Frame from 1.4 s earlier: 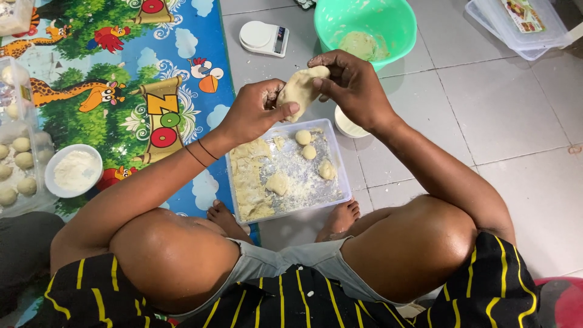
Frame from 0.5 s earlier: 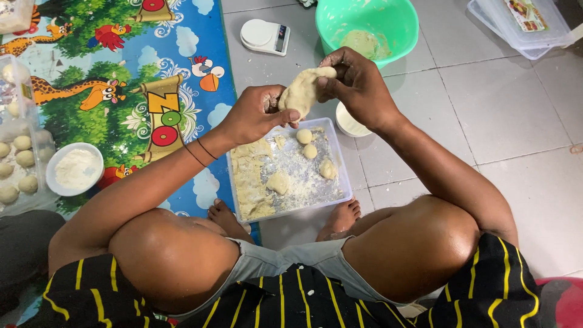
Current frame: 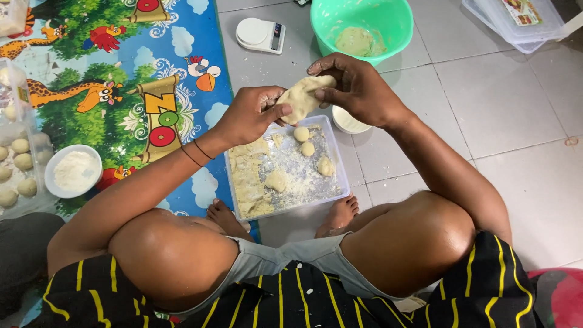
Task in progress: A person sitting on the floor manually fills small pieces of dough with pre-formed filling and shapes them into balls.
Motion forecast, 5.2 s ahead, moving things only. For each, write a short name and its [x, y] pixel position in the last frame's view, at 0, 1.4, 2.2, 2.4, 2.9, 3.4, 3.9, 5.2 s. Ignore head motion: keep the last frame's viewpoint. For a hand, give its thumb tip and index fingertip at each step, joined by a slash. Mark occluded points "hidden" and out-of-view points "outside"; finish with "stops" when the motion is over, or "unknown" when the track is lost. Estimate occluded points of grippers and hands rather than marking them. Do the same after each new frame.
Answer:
piece of pale dough: [303, 97] [298, 106] [296, 110] [295, 108] [296, 112] [297, 106] [299, 100] [285, 107]
left hand: [290, 110]/[292, 108] [290, 107]/[293, 110] [290, 107]/[288, 112] [287, 102]/[283, 109] [290, 95]/[281, 113] [287, 103]/[279, 117] [293, 118]/[294, 113] [277, 86]/[293, 107]
right hand: [319, 97]/[312, 76] [311, 104]/[303, 88] [306, 105]/[300, 94] [308, 98]/[301, 88] [303, 102]/[296, 85] [307, 93]/[303, 79] [312, 89]/[307, 75] [308, 105]/[296, 93]

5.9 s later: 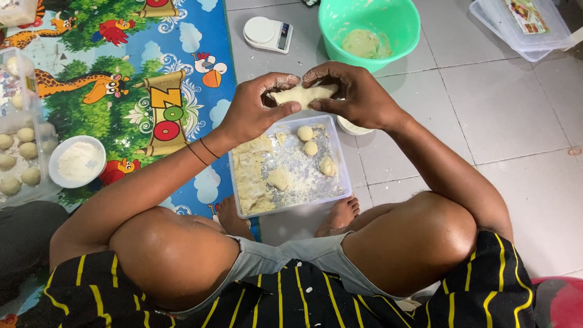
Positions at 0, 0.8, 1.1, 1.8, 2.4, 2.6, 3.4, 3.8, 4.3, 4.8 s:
piece of pale dough: [302, 95] [300, 95] [301, 96] [298, 94] [305, 89] [308, 85] [333, 82] [341, 81] [343, 79] [334, 72]
left hand: [298, 110]/[296, 83] [295, 105]/[296, 84] [294, 105]/[295, 89] [296, 102]/[297, 88] [297, 99]/[298, 79] [299, 95]/[297, 73] [295, 98]/[295, 75] stops
right hand: [315, 109]/[308, 85] [317, 106]/[309, 86] [316, 104]/[310, 90] [315, 101]/[309, 89] [309, 104]/[301, 78] [302, 100]/[297, 71] [304, 98]/[315, 87] [306, 93]/[328, 91] [310, 92]/[329, 93] [323, 87]/[321, 72]

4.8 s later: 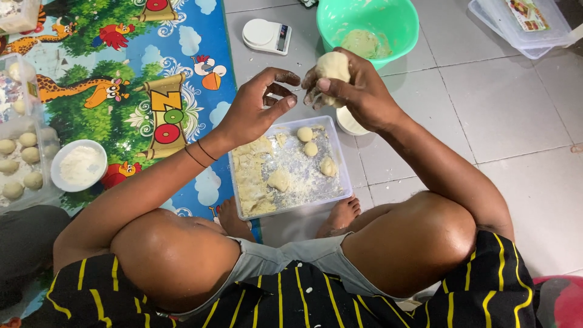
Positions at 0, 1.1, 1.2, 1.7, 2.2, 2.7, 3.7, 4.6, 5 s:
piece of pale dough: [332, 73] [350, 59] [345, 64] [329, 71] [308, 99] [304, 94] [332, 107] [290, 125] [297, 130]
left hand: [293, 102]/[295, 82] [294, 102]/[294, 84] [295, 102]/[295, 83] [293, 101]/[294, 81] [301, 114]/[308, 85] [300, 119]/[294, 78] [298, 103]/[325, 95] [273, 114]/[292, 98] [286, 112]/[295, 107]
right hand: [321, 87]/[320, 73] [333, 79]/[323, 54] [327, 78]/[317, 66] [312, 95]/[314, 63] [308, 125]/[305, 61] [314, 105]/[310, 86] [336, 117]/[329, 100] [326, 130]/[318, 118] [326, 133]/[318, 120]

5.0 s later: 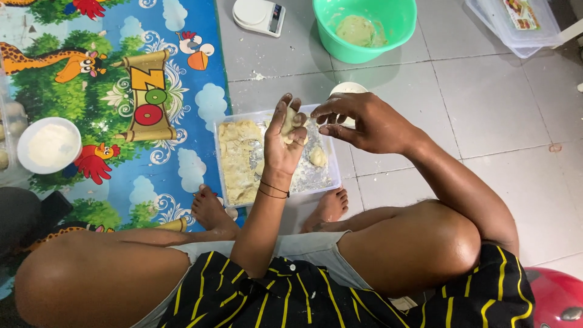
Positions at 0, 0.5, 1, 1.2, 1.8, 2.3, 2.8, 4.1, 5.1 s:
piece of pale dough: [290, 123] [278, 121] [284, 126] [290, 127] [292, 115] [275, 124] [279, 135] [282, 109] [281, 113]
left hand: [279, 103]/[288, 98] [247, 106]/[279, 106] [269, 106]/[283, 110] [271, 104]/[285, 106] [275, 108]/[288, 99] [258, 108]/[277, 106] [252, 107]/[271, 133] [270, 108]/[284, 92] [262, 107]/[275, 101]

